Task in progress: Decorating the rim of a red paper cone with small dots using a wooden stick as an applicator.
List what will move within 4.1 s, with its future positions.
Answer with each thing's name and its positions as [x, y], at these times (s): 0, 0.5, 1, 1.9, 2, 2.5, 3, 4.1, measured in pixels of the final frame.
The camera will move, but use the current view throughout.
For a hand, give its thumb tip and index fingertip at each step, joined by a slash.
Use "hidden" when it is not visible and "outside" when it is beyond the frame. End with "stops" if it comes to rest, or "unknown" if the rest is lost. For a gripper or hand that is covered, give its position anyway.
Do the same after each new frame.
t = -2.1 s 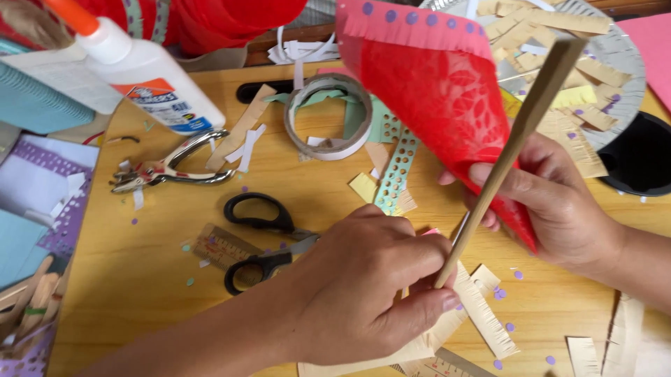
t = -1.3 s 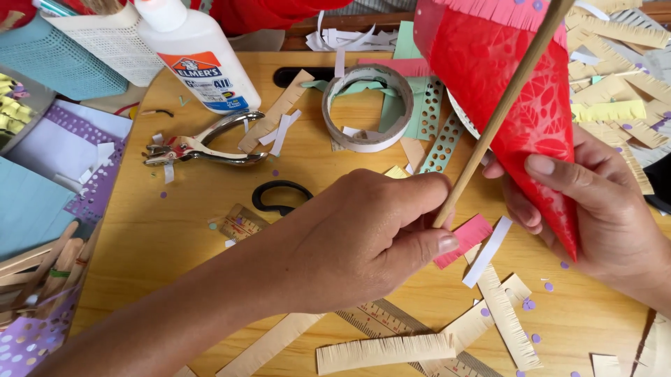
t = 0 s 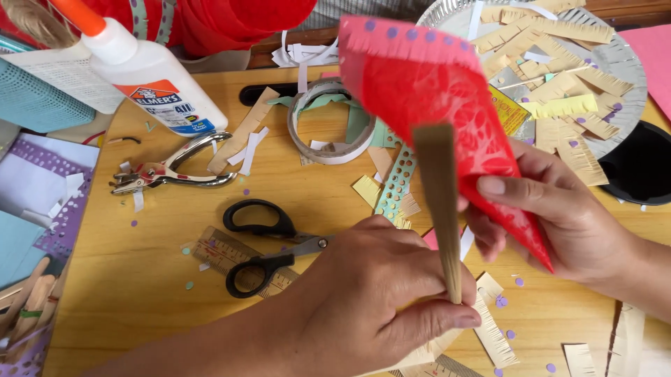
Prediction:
red paper cone with pink fringed rim: [440, 110] [423, 140] [420, 139] [424, 150] [420, 149] [418, 147] [418, 148] [461, 108]
long pointed wooden stick: [445, 215] [469, 242] [477, 254] [30, 66] outside outside outside outside
left hand: [474, 315]/[467, 305] [463, 296]/[455, 278] [464, 292]/[435, 275] [312, 109]/[316, 100] [279, 84]/[283, 75] [233, 43]/[231, 29] [237, 47]/[241, 36] [235, 65]/[284, 89]
right hand: [485, 188]/[466, 174] [475, 199]/[445, 171] [466, 201]/[441, 187] [463, 219]/[450, 220] [464, 220]/[451, 226] [459, 213]/[452, 223] [457, 216]/[450, 228] [472, 187]/[456, 164]

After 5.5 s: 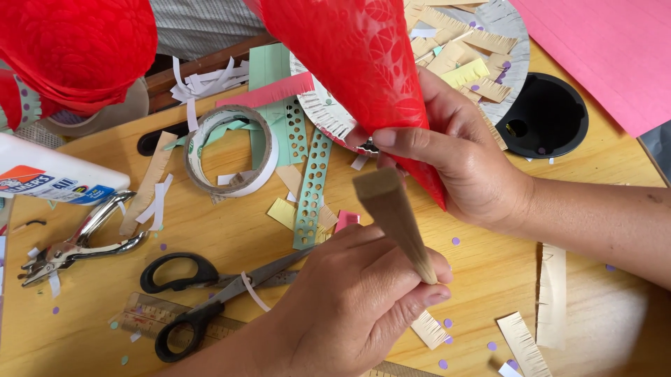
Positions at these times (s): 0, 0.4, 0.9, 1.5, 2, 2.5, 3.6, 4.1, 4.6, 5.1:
red paper cone with pink fringed rim: [356, 58] [347, 61] [334, 73] [340, 92] [339, 93] [328, 74] [317, 84] [321, 86] [329, 81] [333, 97]
long pointed wooden stick: [402, 228] [186, 172] outside outside outside outside [443, 156] [460, 176] [242, 138] hidden
left hand: [440, 288]/[441, 276] [410, 273]/[413, 267] [150, 152]/[168, 142] [92, 72]/[98, 71] [85, 70]/[98, 71] [278, 199]/[285, 199] [404, 291]/[384, 290] [402, 290]/[384, 285] [352, 253]/[342, 255] outside/[20, 46]
right hand: [379, 139]/[369, 99] [379, 145]/[366, 112] [381, 163]/[363, 145] [388, 164]/[375, 168] [389, 167]/[373, 173] [381, 165]/[371, 163] [370, 173]/[359, 174] [373, 173]/[361, 173] [379, 169]/[364, 174] [385, 170]/[367, 188]

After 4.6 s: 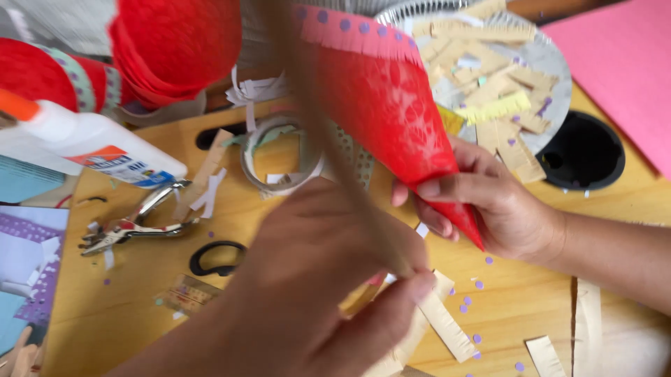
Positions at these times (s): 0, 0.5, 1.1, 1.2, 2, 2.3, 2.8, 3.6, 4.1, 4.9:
red paper cone with pink fringed rim: [386, 105] [385, 119] [379, 125] [379, 126] [383, 130] [383, 130] [384, 131] [396, 116] [407, 56] [401, 58]
long pointed wooden stick: [330, 152] outside outside outside outside outside outside outside [343, 292] [325, 300]
left hand: [421, 265]/[410, 266] [151, 63]/[186, 62] [197, 68]/[211, 78] [197, 69]/[211, 79] [179, 76]/[199, 85] [183, 76]/[203, 85] [188, 78]/[211, 82] [173, 91]/[206, 101] [487, 299]/[486, 283] [467, 277]/[466, 262]
right hand: [424, 190]/[408, 194] [427, 192]/[406, 207] [430, 195]/[410, 213] [430, 197]/[410, 213] [431, 200]/[409, 214] [432, 202]/[410, 215] [432, 204]/[414, 226] [433, 195]/[397, 191] [411, 166]/[410, 140] [462, 120]/[422, 162]

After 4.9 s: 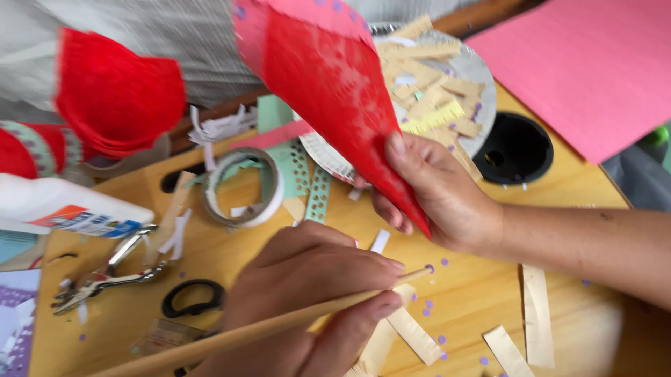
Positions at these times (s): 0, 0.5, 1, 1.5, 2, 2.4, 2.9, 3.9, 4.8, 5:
red paper cone with pink fringed rim: [330, 89] [340, 124] [342, 132] [338, 134] [339, 136] [340, 131] [337, 75] [354, 65] [348, 122] [346, 127]
long pointed wooden stick: [262, 328] outside outside outside outside outside [185, 333] [291, 307] [83, 318] [106, 307]
small purple paper dot: [429, 268] [147, 98] [146, 106] [146, 113] [136, 121] [272, 93] hidden hidden hidden hidden
small purple paper dot: hidden hidden hidden hidden hidden hidden hidden [430, 237] [192, 86] [194, 92]
left hand: [392, 287]/[392, 273] [82, 154]/[79, 133] [118, 162]/[101, 134] [113, 165]/[109, 139] [102, 173]/[102, 151] [30, 160]/[42, 145] [373, 283]/[378, 267] [385, 267]/[389, 250] [179, 187]/[166, 162] [186, 180]/[173, 160]
right hand: [394, 138]/[369, 179] [404, 138]/[394, 223] [403, 140]/[397, 223] [404, 143]/[393, 226] [407, 154]/[394, 231] [408, 144]/[385, 225] [406, 143]/[369, 131] [408, 118]/[375, 167] [382, 181]/[379, 211] [380, 186]/[376, 204]

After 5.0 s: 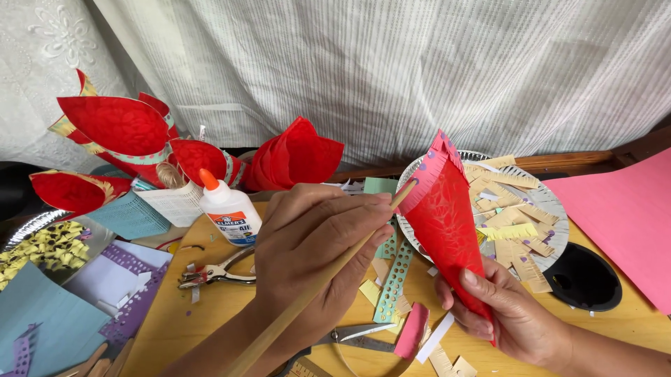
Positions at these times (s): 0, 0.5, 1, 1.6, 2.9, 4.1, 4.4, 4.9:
red paper cone with pink fringed rim: [442, 220] [443, 220] [445, 221] [445, 223] [505, 153] [480, 221] [465, 222] [462, 218]
long pointed wooden stick: [315, 285] [320, 290] [341, 296] [319, 299] [421, 226] [391, 353] outside outside
small purple paper dot: [414, 180] [409, 181] [399, 186] [397, 190] hidden hidden hidden hidden
left hand: [384, 224]/[387, 211] [384, 222]/[388, 212] [386, 222]/[384, 220] [375, 228]/[377, 221] [480, 288]/[480, 286] outside outside outside
right hand: [464, 275]/[452, 290] [463, 280]/[451, 288] [461, 285]/[455, 290] [465, 284]/[455, 287] [529, 180]/[494, 206] [493, 208]/[469, 221] [480, 213]/[469, 242] [492, 216]/[456, 232]

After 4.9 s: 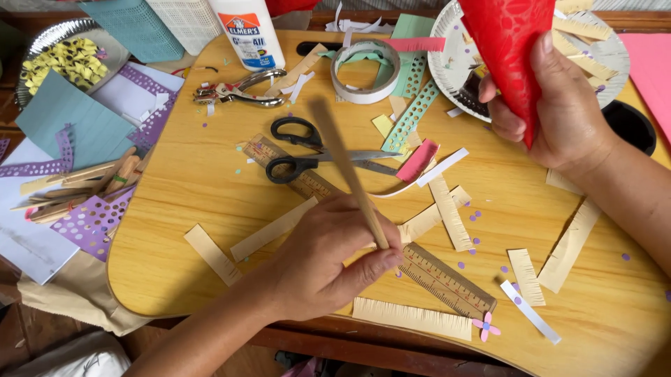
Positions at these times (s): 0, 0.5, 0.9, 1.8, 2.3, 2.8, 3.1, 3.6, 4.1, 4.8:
red paper cone with pink fringed rim: [508, 47] [492, 24] [498, 35] [487, 43] [488, 45] [491, 45] [491, 46] [489, 48] [487, 48] [503, 34]
long pointed wooden stick: [354, 183] outside outside [304, 71] [301, 67] [291, 60] [298, 58] [285, 46] [265, 27] outside
small purple paper dot: [399, 273] outside outside outside outside outside outside outside outside hidden
left hand: [396, 252]/[395, 251] outside outside outside outside outside outside outside outside [458, 13]/[455, 21]
right hand: [548, 37]/[495, 71] [521, 74]/[502, 68] [521, 91]/[477, 107] [490, 110]/[474, 116] [489, 113]/[474, 115] [489, 119]/[479, 108] [486, 118]/[476, 107] [488, 114]/[476, 108] [488, 114]/[476, 110] [525, 74]/[485, 101]

